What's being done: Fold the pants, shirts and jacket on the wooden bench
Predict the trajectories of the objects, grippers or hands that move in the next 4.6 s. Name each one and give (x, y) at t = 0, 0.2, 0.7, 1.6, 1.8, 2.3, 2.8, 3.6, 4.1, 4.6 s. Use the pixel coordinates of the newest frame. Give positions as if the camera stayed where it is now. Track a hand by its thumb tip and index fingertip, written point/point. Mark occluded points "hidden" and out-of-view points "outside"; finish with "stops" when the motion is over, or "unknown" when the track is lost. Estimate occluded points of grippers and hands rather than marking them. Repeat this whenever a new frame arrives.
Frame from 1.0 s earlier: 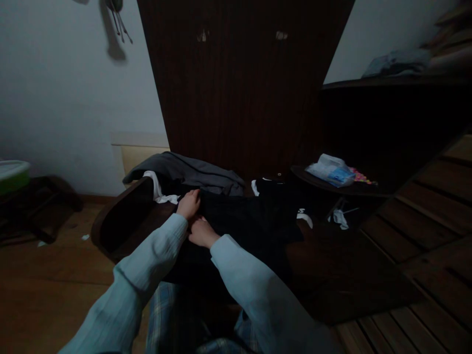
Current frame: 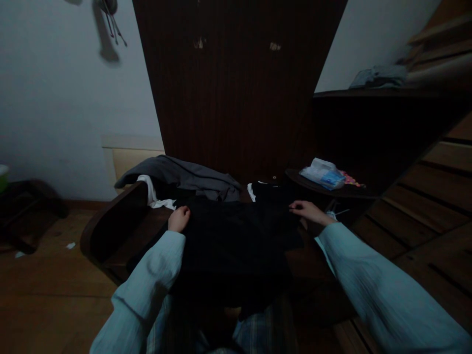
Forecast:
left hand: (187, 212)/(190, 215) (187, 212)/(190, 215) (187, 212)/(190, 215) (188, 212)/(190, 215) (188, 212)/(190, 215) (185, 212)/(187, 210) (178, 216)/(182, 202) (181, 212)/(178, 210) (185, 203)/(183, 202) (186, 206)/(183, 205)
right hand: (290, 212)/(293, 213) (287, 207)/(293, 211) (266, 228)/(265, 227) (238, 226)/(235, 220) (233, 227)/(236, 215) (234, 222)/(240, 212) (243, 214)/(243, 209) (255, 208)/(255, 205) (253, 195)/(250, 192) (236, 231)/(238, 225)

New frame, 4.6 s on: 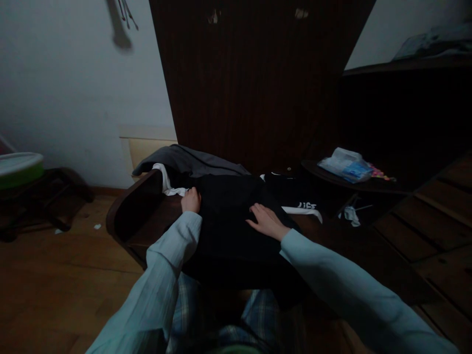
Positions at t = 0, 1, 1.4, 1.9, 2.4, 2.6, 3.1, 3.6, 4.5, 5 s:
left hand: (199, 194)/(195, 193) (198, 193)/(196, 193) (198, 193)/(195, 192) (198, 200)/(199, 190) (227, 208)/(226, 199) (224, 217)/(221, 205) (194, 250)/(194, 245) (228, 298)/(229, 270) (229, 214)/(223, 216) (228, 198)/(229, 204)
right hand: (248, 221)/(250, 215) (254, 221)/(257, 222) (213, 213)/(208, 212) (214, 216)/(208, 213) (231, 198)/(230, 197) (226, 203)/(229, 199) (228, 203)/(223, 203) (224, 204)/(222, 196) (227, 205)/(221, 197) (233, 205)/(228, 198)

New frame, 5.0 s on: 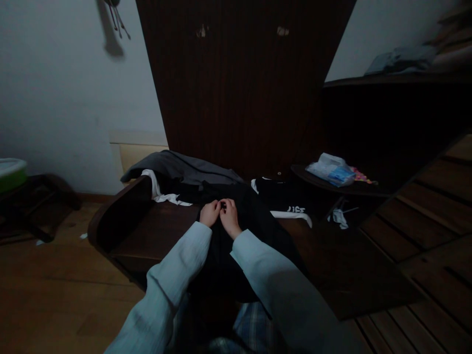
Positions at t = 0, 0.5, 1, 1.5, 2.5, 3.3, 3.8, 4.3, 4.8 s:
black Nike T-shirt: (229, 244) (229, 244) (232, 244) (238, 244) (233, 249) (232, 255) (228, 255) (224, 257) (221, 258)
left hand: (219, 203)/(220, 209) (220, 207)/(220, 212) (232, 217)/(229, 206) (229, 222)/(236, 218) (227, 212)/(232, 207) (227, 210)/(230, 206) (222, 206)/(226, 199) (225, 212)/(224, 194) (213, 206)/(214, 205)
right hand: (224, 210)/(219, 203) (211, 194)/(206, 191) (224, 186)/(223, 181) (254, 208)/(257, 202) (229, 217)/(229, 222) (281, 275)/(273, 269) (265, 318)/(252, 295) (240, 264)/(233, 249) (227, 259)/(222, 240)

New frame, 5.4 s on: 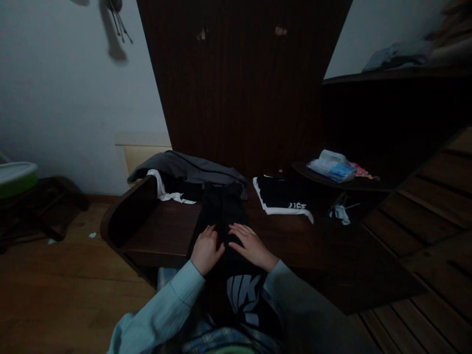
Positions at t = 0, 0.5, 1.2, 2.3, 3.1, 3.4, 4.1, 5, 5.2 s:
left hand: (222, 244)/(219, 242) (225, 238)/(227, 237) (236, 249)/(235, 230) (234, 252)/(238, 235) (225, 245)/(225, 247) (224, 242)/(224, 245) (229, 246)/(233, 238) stops
right hand: (230, 245)/(227, 235) (232, 243)/(229, 233) (237, 245)/(231, 229) (225, 196)/(222, 197) (230, 203)/(226, 198) (230, 203)/(226, 197) (231, 203)/(228, 196) (234, 203)/(228, 200) (233, 203)/(228, 200)

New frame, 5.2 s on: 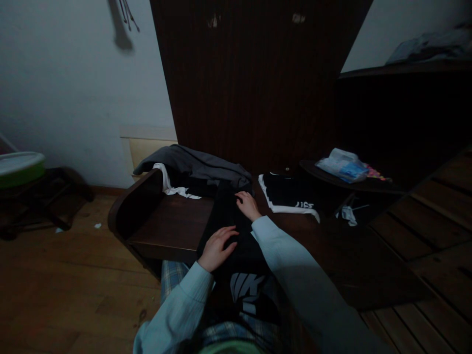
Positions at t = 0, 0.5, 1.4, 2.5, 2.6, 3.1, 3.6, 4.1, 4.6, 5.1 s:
black Nike T-shirt: (236, 251) (236, 251) (233, 247) (231, 248) (231, 248) (233, 220) stops
left hand: (235, 244)/(240, 236) (235, 242)/(240, 236) (218, 198)/(215, 198) (216, 201)/(218, 202) (217, 201)/(219, 201) (225, 178)/(228, 166) (225, 205)/(228, 194) (221, 206)/(220, 197) stops
right hand: (238, 200)/(233, 197) (236, 202)/(229, 200) (248, 194)/(245, 189) (249, 201)/(247, 201) (249, 200)/(247, 200) (243, 173)/(250, 160) (243, 200)/(245, 183) (240, 202)/(242, 196) (235, 204)/(240, 194) (236, 201)/(237, 201)

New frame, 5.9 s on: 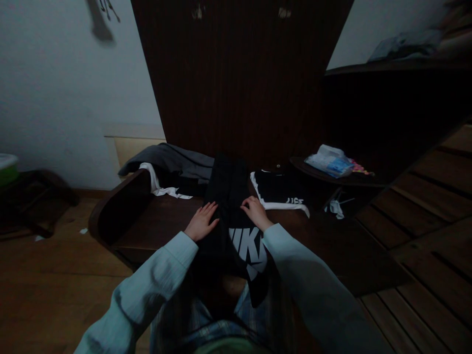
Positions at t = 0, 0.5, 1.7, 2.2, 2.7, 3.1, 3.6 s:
left hand: (217, 220)/(218, 207) (218, 220)/(218, 207) (230, 214)/(227, 203) (231, 209)/(226, 198) unknown
right hand: (242, 207)/(242, 208) (247, 203)/(246, 204) (236, 238)/(233, 222) (245, 267)/(245, 269) (247, 248)/(244, 234) (248, 244)/(243, 228) (239, 215)/(237, 211)

